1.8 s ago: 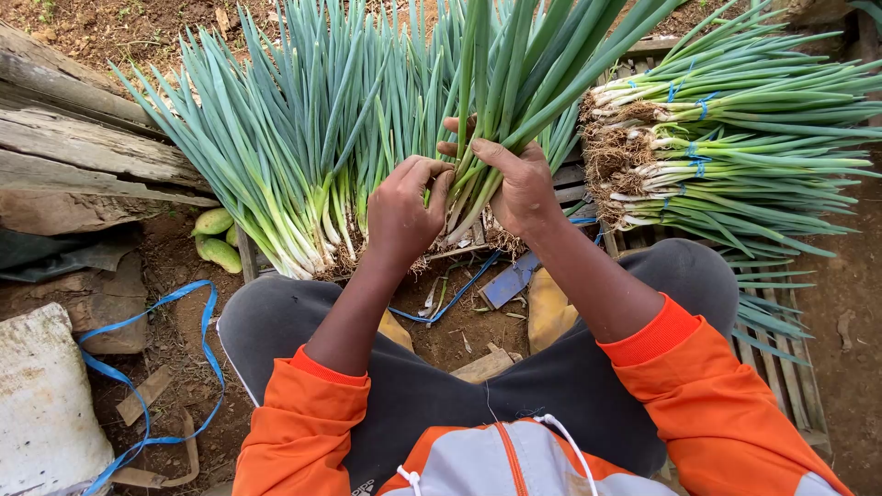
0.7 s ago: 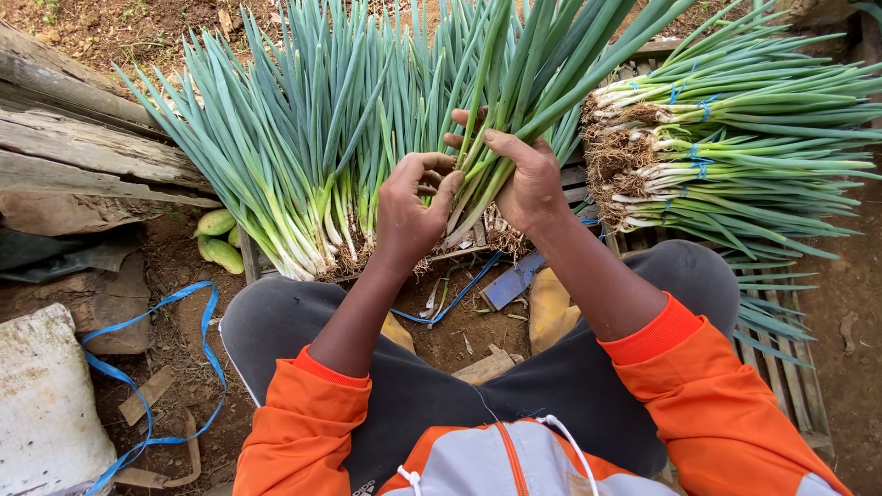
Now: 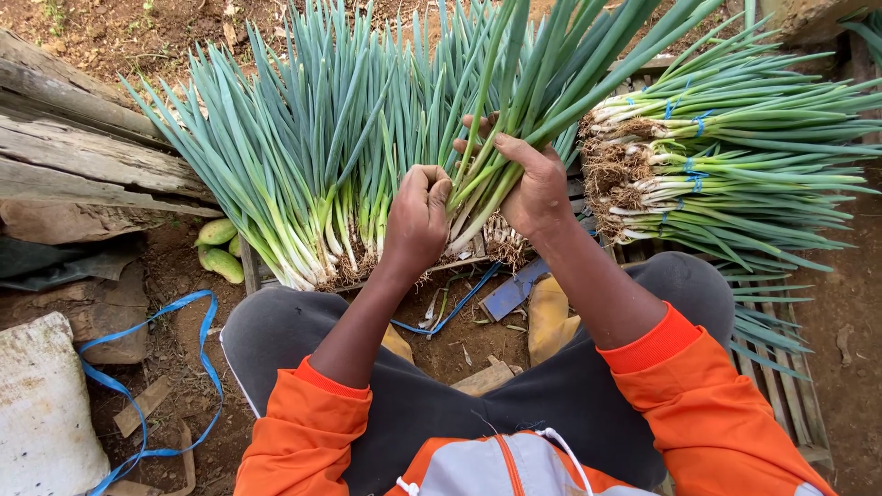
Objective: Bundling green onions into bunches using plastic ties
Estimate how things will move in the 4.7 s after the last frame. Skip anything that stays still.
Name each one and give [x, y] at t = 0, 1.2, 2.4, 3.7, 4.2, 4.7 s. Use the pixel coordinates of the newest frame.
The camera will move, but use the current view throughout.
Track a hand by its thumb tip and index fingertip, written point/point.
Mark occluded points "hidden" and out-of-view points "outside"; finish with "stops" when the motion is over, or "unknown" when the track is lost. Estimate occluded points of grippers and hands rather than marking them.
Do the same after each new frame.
bunch of green onions: [529, 99] [546, 95] [528, 104] [503, 118] [511, 115] [540, 107]
left hand: [441, 180]/[448, 192] [447, 183]/[447, 177] [456, 187]/[465, 183] [454, 186]/[445, 187] [451, 188]/[446, 193] [460, 199]/[458, 205]
right hand: [497, 140]/[492, 116] [524, 131]/[517, 93] [499, 133]/[507, 110] [459, 167]/[468, 137] [465, 157]/[472, 134] [507, 133]/[506, 116]

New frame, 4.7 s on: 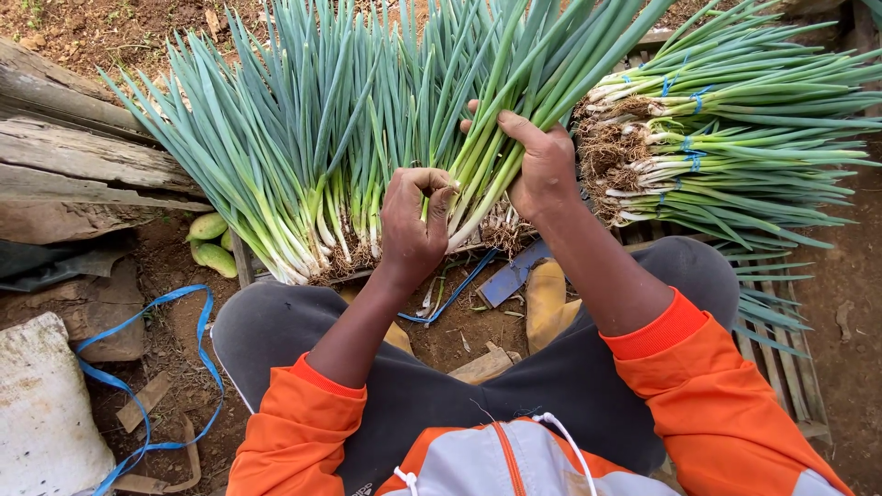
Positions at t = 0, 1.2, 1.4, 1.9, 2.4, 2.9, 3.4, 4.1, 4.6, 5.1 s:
bunch of green onions: [529, 88] [660, 48] [598, 60] [525, 94] [543, 91] [610, 62] [583, 73] [558, 83] [613, 63] [507, 85]
left hand: [448, 187]/[447, 193] [450, 261]/[453, 271] [466, 209]/[450, 225] [457, 203]/[448, 230] [484, 224]/[458, 247] [428, 286]/[433, 294] [479, 229]/[474, 205] [481, 231]/[475, 240] [449, 237]/[455, 229] [472, 204]/[443, 159]
right hand: [496, 116]/[495, 98] [655, 34]/[663, 39] [588, 48]/[582, 50] [493, 114]/[495, 98] [510, 97]/[511, 101] [597, 46]/[590, 37] [561, 64]/[551, 40] [533, 81]/[521, 69] [606, 43]/[587, 37] [512, 98]/[478, 92]

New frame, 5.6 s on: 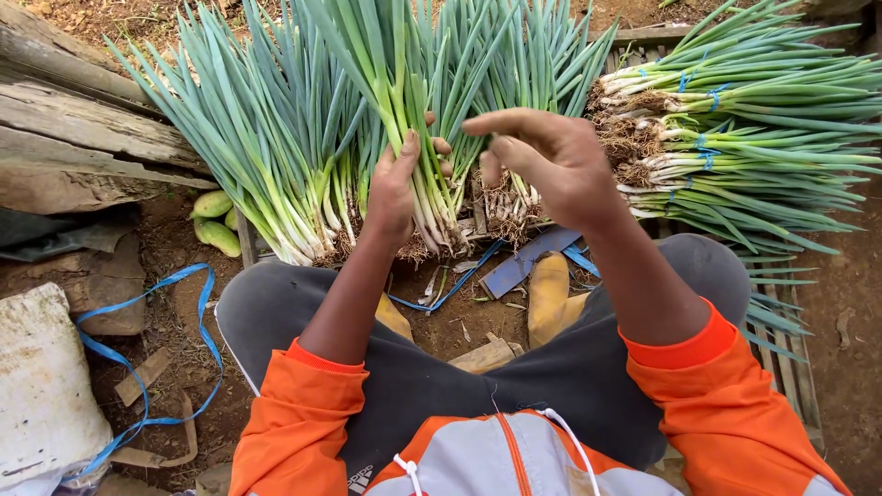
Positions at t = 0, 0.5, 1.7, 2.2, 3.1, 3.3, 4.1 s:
bunch of green onions: [395, 94] [368, 93] [378, 90] [387, 92] [416, 106] [417, 106] [405, 103]
left hand: [410, 139]/[431, 124] [394, 124]/[408, 97] [429, 146]/[420, 111] [421, 149]/[412, 109] [432, 162]/[424, 138] [435, 160]/[425, 132] [428, 148]/[415, 133]
right hand: [497, 149]/[466, 130] [587, 369]/[589, 424] [453, 180]/[457, 168] [459, 174]/[449, 166] [453, 168]/[468, 116] [461, 161]/[478, 111] [444, 184]/[447, 140]

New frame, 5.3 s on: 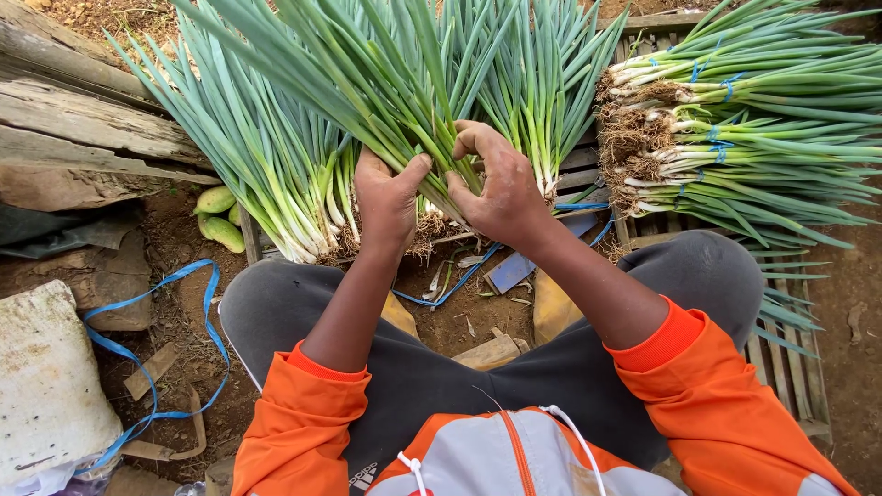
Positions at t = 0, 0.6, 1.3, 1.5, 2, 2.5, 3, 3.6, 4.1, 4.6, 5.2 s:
bunch of green onions: [379, 99] [337, 114] [327, 131] [329, 133] [324, 115] [312, 111] [302, 104] [297, 105] [304, 102] [283, 100] [266, 103]
left hand: [432, 155]/[403, 129] [429, 144]/[399, 132] [446, 154]/[418, 132] [444, 160]/[410, 136] [386, 134]/[376, 114] [372, 120]/[372, 111] [347, 117]/[358, 102] [344, 115]/[348, 99] [362, 119]/[339, 99] [328, 109]/[324, 108] [284, 112]/[290, 107]
right hand: [451, 176]/[457, 156] [451, 172]/[444, 171] [452, 166]/[452, 163] [454, 166]/[456, 164] [454, 170]/[458, 170] [453, 168]/[453, 173] [465, 165]/[459, 173] [487, 136]/[487, 140] [436, 200]/[432, 183] [434, 217]/[434, 206] [519, 154]/[519, 161]

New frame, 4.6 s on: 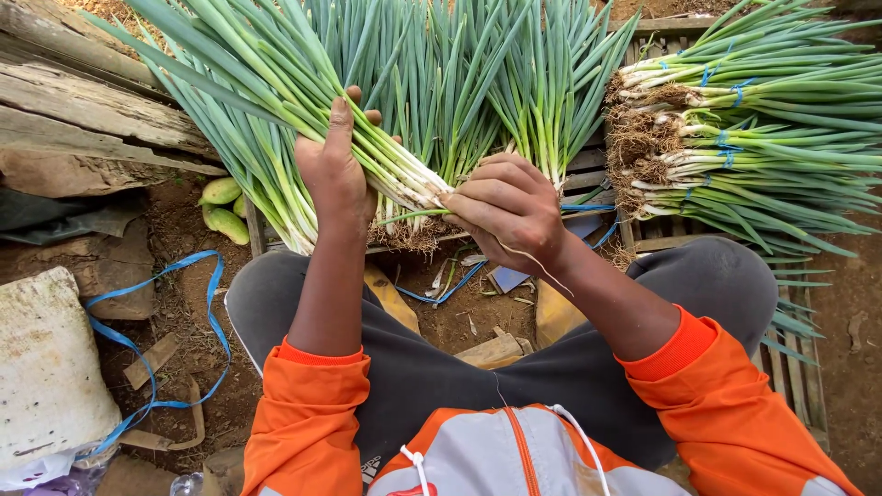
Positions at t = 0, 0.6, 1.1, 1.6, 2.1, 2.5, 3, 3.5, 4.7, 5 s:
bunch of green onions: [296, 91] [279, 94] [359, 100] [308, 103] [323, 115] [332, 111] [366, 109] [352, 114] [378, 112] [381, 113]
left hand: [341, 102]/[336, 101] [297, 103]/[302, 98] [372, 129]/[394, 103] [361, 130]/[366, 100] [351, 142]/[366, 112] [346, 133]/[386, 109] [408, 135]/[413, 112] [393, 120]/[388, 92] [427, 146]/[404, 87] [431, 148]/[412, 88]
right hand: [446, 212]/[446, 201] [529, 153]/[529, 159] [448, 205]/[442, 164] [442, 209]/[436, 188] [471, 188]/[461, 192] [450, 225]/[450, 229] [453, 193]/[453, 184] [457, 194]/[447, 166] [456, 197]/[458, 189] [460, 192]/[463, 197]

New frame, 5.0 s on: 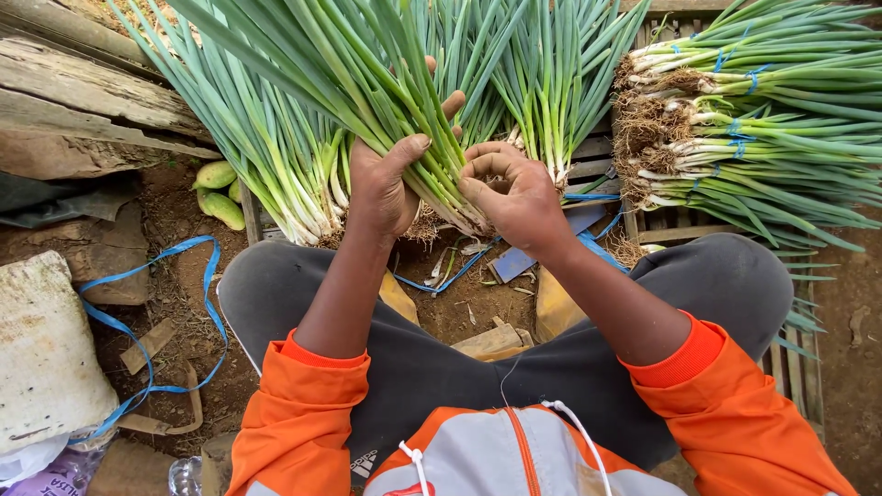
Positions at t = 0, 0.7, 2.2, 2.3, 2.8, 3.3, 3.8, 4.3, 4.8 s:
bunch of green onions: [379, 96] [385, 99] [370, 103] [357, 102] [331, 98] [291, 90] [262, 89] [271, 94] [280, 95]
left hand: [431, 135]/[412, 70] [441, 148]/[420, 71] [422, 122]/[402, 91] [412, 116]/[386, 83] [386, 108]/[372, 80] [341, 97]/[332, 74] [311, 88]/[311, 74] [314, 93]/[310, 83] [330, 95]/[329, 91]
right hand: [461, 181]/[464, 187] [464, 171]/[471, 178] [453, 183]/[448, 180] [451, 189]/[453, 190] [454, 187]/[456, 191] [463, 198]/[465, 205] [498, 227]/[499, 234] [508, 174]/[501, 151] [476, 178]/[477, 180]

